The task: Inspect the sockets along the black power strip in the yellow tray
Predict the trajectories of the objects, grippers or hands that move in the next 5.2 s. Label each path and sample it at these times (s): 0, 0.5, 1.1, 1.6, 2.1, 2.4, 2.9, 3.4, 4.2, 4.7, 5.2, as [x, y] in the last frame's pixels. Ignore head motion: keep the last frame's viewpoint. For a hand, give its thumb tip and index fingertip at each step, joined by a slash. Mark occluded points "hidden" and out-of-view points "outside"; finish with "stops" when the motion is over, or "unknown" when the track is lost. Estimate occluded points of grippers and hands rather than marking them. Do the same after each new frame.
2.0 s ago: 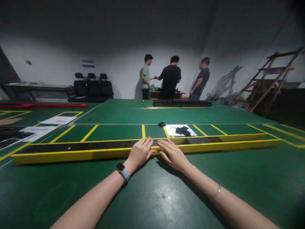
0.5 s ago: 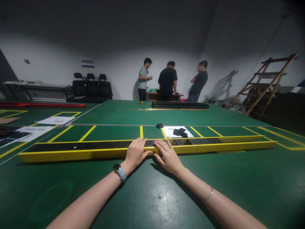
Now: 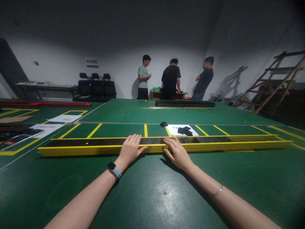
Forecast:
long yellow tray with black power strip: [169, 145] [169, 146] [172, 145] [175, 145] [175, 145] [176, 145] [178, 144] [179, 145] [182, 145] [181, 145] [189, 145]
left hand: [147, 148]/[142, 136] [144, 147]/[137, 137] [150, 147]/[142, 137] [148, 146]/[142, 137] [132, 140]/[128, 139] [134, 139]/[129, 141] [136, 138]/[132, 141] [142, 140]/[137, 142] [127, 138]/[125, 142] [126, 139]/[125, 142] [138, 139]/[135, 143]
right hand: [165, 150]/[163, 141] [166, 149]/[165, 143] [166, 149]/[164, 139] [163, 151]/[159, 141] [169, 150]/[165, 141] [167, 148]/[166, 143] [175, 143]/[175, 143] [163, 151]/[159, 140] [167, 148]/[163, 142] [173, 145]/[172, 142] [163, 150]/[160, 140]

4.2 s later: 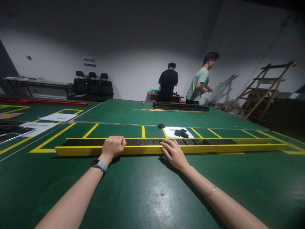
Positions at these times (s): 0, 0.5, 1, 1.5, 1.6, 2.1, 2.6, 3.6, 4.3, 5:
long yellow tray with black power strip: [178, 146] [178, 147] [185, 147] [186, 147] [186, 147] [188, 147] [189, 146] [189, 146] [195, 146] [196, 146]
left hand: [124, 139]/[122, 143] [123, 139]/[122, 143] [135, 140]/[132, 144] [136, 141]/[134, 142] [136, 141]/[135, 142] [120, 139]/[119, 143] [121, 137]/[120, 141] [125, 138]/[122, 143] [136, 142]/[133, 141] [91, 135]/[96, 134]
right hand: [164, 149]/[160, 143] [169, 147]/[169, 144] [160, 152]/[158, 141] [169, 149]/[167, 141] [168, 150]/[166, 142] [170, 148]/[169, 143] [164, 151]/[160, 144] [166, 148]/[165, 146] [160, 154]/[156, 145] [163, 153]/[159, 144]

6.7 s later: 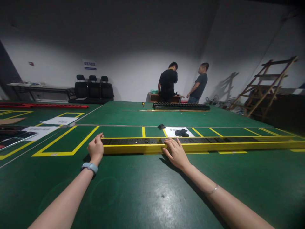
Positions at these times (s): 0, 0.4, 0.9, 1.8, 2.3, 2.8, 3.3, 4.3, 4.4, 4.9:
long yellow tray with black power strip: [203, 144] [204, 144] [204, 144] [205, 144] [212, 144] [212, 145] [212, 145] [214, 145] [216, 145] [217, 144]
left hand: [98, 135]/[103, 134] [99, 136]/[104, 135] [99, 135]/[103, 135] [103, 135]/[107, 135] [112, 136]/[114, 134] [111, 136]/[114, 134] [111, 136]/[114, 133] [115, 136]/[118, 135] stops
right hand: [164, 149]/[163, 142] [164, 149]/[162, 141] [164, 149]/[162, 142] [166, 148]/[165, 140] [163, 151]/[161, 141] [163, 151]/[161, 141] [166, 149]/[164, 141] [160, 153]/[157, 142] [160, 153]/[158, 142] [167, 150]/[165, 141]

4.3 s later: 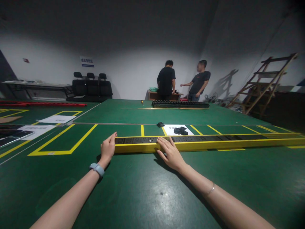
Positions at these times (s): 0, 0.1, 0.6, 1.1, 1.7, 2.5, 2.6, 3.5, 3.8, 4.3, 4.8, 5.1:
long yellow tray with black power strip: [213, 142] [214, 142] [216, 142] [215, 142] [216, 142] [219, 142] [219, 142] [220, 143] [221, 143] [218, 142] [223, 142] [226, 142]
left hand: [114, 135]/[117, 133] [116, 135]/[119, 133] [116, 135]/[119, 133] [116, 135]/[119, 133] [118, 135]/[119, 132] [120, 136]/[121, 132] stops
right hand: [158, 151]/[156, 140] [159, 151]/[157, 140] [166, 148]/[164, 139] [167, 146]/[167, 144] [162, 149]/[160, 141] [163, 149]/[160, 142] [163, 149]/[160, 142] [165, 145]/[166, 143] [166, 145]/[166, 141] [156, 148]/[153, 140] [156, 147]/[154, 140] [158, 145]/[158, 141]

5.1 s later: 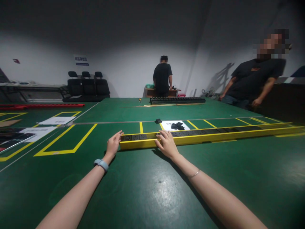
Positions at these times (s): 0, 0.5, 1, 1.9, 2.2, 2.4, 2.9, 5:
long yellow tray with black power strip: [218, 134] [210, 134] [210, 136] [211, 135] [214, 135] [216, 136] [217, 135] [209, 135]
left hand: [120, 134]/[122, 131] [121, 134]/[123, 131] [120, 134]/[122, 131] [122, 134]/[124, 131] [131, 138]/[130, 130] [132, 137]/[131, 130] [131, 136]/[132, 132] [130, 134]/[132, 133]
right hand: [156, 141]/[156, 136] [146, 147]/[144, 138] [148, 145]/[147, 137] [150, 144]/[148, 137] [147, 147]/[144, 138] [147, 146]/[146, 138] [151, 143]/[150, 138] unknown

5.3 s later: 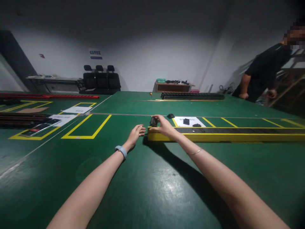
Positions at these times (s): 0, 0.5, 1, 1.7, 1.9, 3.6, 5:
small black socket module: [154, 122] [145, 132] [145, 131] [145, 132] [146, 132] [161, 131] hidden
small black socket module: [186, 122] [186, 122] [186, 122] [186, 122] [186, 122] [180, 118] [147, 128]
right hand: [152, 128]/[154, 117] [143, 137]/[143, 127] [143, 137]/[143, 128] [143, 136]/[143, 128] [144, 136]/[143, 128] [177, 117]/[179, 114] [143, 134]/[144, 123]

